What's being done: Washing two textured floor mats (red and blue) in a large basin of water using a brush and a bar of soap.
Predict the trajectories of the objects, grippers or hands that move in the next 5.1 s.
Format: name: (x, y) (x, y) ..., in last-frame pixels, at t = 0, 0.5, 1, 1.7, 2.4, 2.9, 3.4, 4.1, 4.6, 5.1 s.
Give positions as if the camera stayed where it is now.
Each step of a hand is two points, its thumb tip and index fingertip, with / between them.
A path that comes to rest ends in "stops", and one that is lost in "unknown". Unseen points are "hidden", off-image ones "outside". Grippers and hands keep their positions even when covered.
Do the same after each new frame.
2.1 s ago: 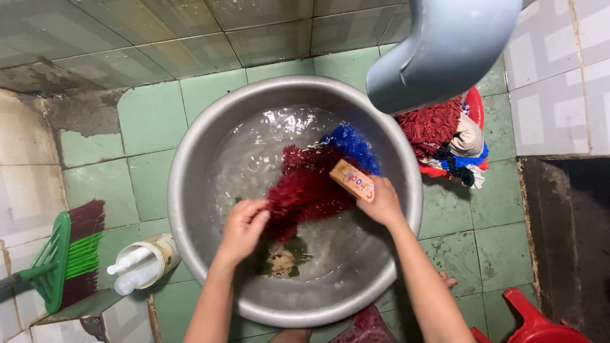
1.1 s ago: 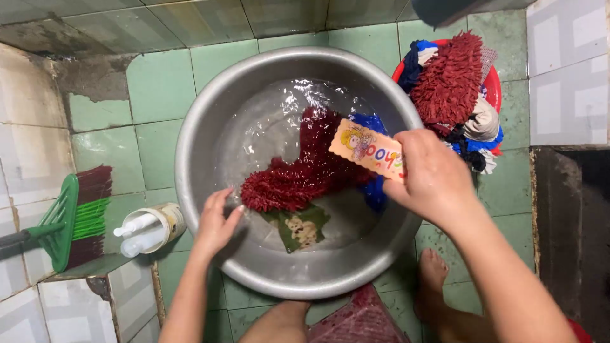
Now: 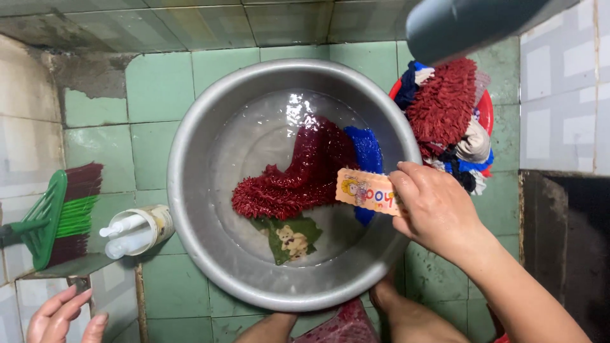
red shaggy mat: (305, 173) (305, 173) (299, 184) (303, 188) (322, 167) (316, 167) (304, 175) (327, 159) (324, 162) (275, 177)
orange scrub brush: (368, 191) (358, 175) (307, 153) (315, 174) (283, 199) (302, 182) (329, 153) (288, 174) (282, 191) (340, 154)
left hand: (105, 313)/(86, 297) (209, 254)/(200, 227) (269, 195)/(258, 177) (291, 208)/(290, 201) (264, 204)/(271, 204) (263, 214)/(264, 212) (252, 215)/(249, 220) (289, 229)/(281, 231) (289, 228)/(280, 230) (239, 212)/(228, 207)
right hand: (398, 219)/(395, 175) (386, 195)/(380, 156) (318, 170)/(318, 150) (326, 190)/(327, 174) (326, 162)/(325, 154) (314, 192)/(305, 185) (345, 172)/(340, 152) (301, 193)/(289, 183) (297, 208)/(280, 197) (345, 166)/(346, 161)

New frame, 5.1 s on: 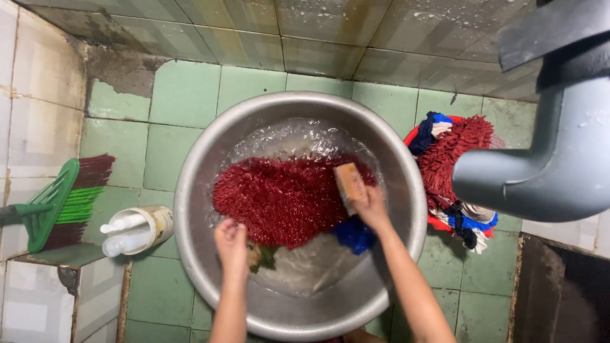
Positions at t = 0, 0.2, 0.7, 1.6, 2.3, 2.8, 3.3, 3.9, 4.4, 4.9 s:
red shaggy mat: (284, 198) (282, 198) (312, 226) (310, 210) (328, 185) (314, 208) (328, 241) (307, 209) stops
orange scrub brush: (351, 186) (338, 195) (374, 249) (323, 196) (309, 214) (347, 236) (396, 247) (366, 158) (334, 201) (359, 161)
left hand: (243, 227)/(233, 220) (269, 236)/(255, 232) (297, 236)/(292, 223) (261, 235)/(276, 233) (319, 256)/(314, 251) (290, 244)/(262, 211) (282, 243)/(285, 232) (270, 226)/(267, 224) (279, 247)/(273, 241) (272, 236)/(278, 234)
right hand: (354, 199)/(356, 194) (340, 214)/(347, 198) (396, 280)/(373, 230) (334, 212)/(324, 200) (320, 223)/(320, 208) (375, 260)/(344, 222) (425, 283)/(391, 225) (364, 178)/(388, 153) (337, 217)/(347, 192) (373, 169)/(356, 161)

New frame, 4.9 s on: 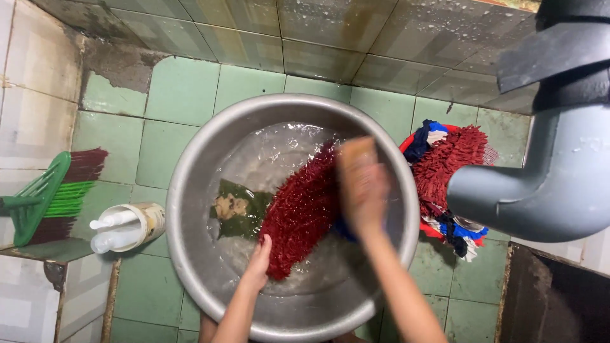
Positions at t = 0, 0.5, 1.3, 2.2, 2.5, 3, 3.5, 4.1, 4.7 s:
red shaggy mat: (303, 210) (303, 210) (315, 221) (327, 217) (333, 206) (329, 200) (333, 191) (319, 260) (317, 240)
orange scrub brush: (358, 164) (325, 188) (346, 175) (349, 180) (306, 220) (305, 214) (295, 224) (405, 262) (420, 231)
left hand: (269, 236)/(275, 234) (272, 238)/(289, 238) (284, 258)/(288, 266) (285, 252)/(287, 263) (280, 244)/(293, 246) (265, 239)/(281, 234) (328, 276)/(321, 261) (273, 232)/(268, 198) (261, 251)/(258, 235)
right hand: (372, 172)/(356, 164) (320, 202)/(328, 177) (342, 194)/(343, 180) (351, 198)/(352, 184) (311, 231)/(307, 211) (310, 222)/(308, 212) (309, 236)/(302, 229) (423, 269)/(381, 220) (441, 262)/(429, 205)

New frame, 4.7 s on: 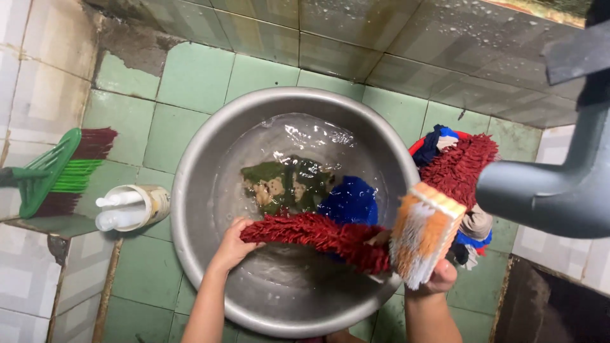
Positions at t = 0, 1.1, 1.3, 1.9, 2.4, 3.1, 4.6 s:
red shaggy mat: (319, 236) (300, 199) (294, 197) (310, 183) (299, 180) (322, 213) (317, 192)
orange scrub brush: (425, 234) (313, 190) (346, 167) (283, 198) (330, 197) (386, 217) (310, 208)
left hand: (261, 243)/(259, 227) (243, 218)/(262, 214) (229, 214)/(251, 208) (239, 211)/(256, 203) (246, 216)/(275, 201) (279, 221)/(284, 184) (242, 211)/(255, 207)
right hand: (444, 267)/(435, 210) (316, 198)/(317, 192) (341, 181)/(345, 165) (289, 222)/(288, 205) (325, 220)/(322, 192) (377, 210)/(370, 167) (323, 229)/(317, 216)

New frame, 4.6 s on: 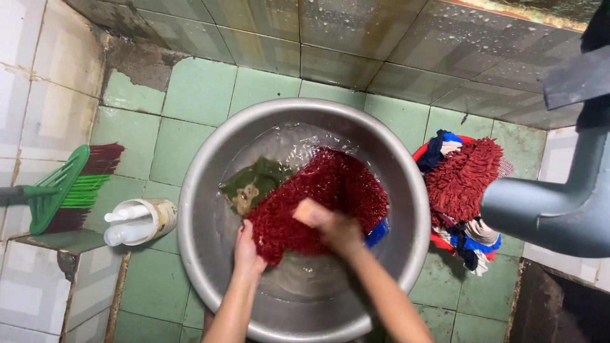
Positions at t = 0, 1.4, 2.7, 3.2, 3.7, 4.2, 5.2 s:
red shaggy mat: (319, 198) (311, 189) (297, 187) (302, 195) (311, 204) (297, 210) (328, 251)
orange scrub brush: (313, 214) (311, 142) stops
left hand: (245, 219)/(258, 214) (312, 243)/(301, 227) (288, 218)/(284, 212) (294, 224)/(293, 217) (296, 233)/(318, 234) (298, 223)/(321, 214) (268, 229)/(316, 232)
right hand: (326, 235)/(319, 222) (294, 250)/(307, 191) (331, 228)/(324, 221) (336, 239)/(332, 228) (346, 220)/(342, 212) (296, 257)/(295, 241) (390, 259)/(379, 258)

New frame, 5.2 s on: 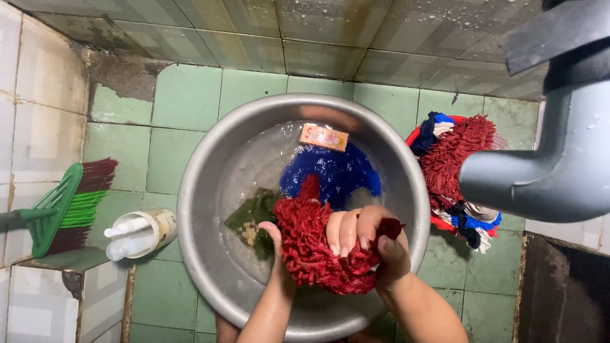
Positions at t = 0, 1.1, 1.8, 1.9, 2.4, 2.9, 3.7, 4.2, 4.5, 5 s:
red shaggy mat: (322, 243) (292, 181) (306, 195) (303, 195) (303, 193) (269, 218) (311, 195) (301, 197) (292, 222) (284, 224)
left hand: (263, 228)/(311, 226) (263, 218)/(241, 191) (284, 248)/(276, 243) (284, 246)/(278, 234) (274, 231)/(273, 221) (202, 254)/(180, 253) (286, 252)/(287, 243) (289, 233)/(319, 227) (296, 228)/(313, 217) (278, 226)/(305, 228)
right hand: (380, 243)/(370, 244) (360, 201)/(370, 195) (356, 209)/(352, 198) (345, 221)/(339, 209) (311, 235)/(316, 202) (359, 200)/(350, 183) (345, 233)/(331, 219) (342, 198)/(338, 197) (304, 266)/(319, 266) (284, 263)/(290, 248)

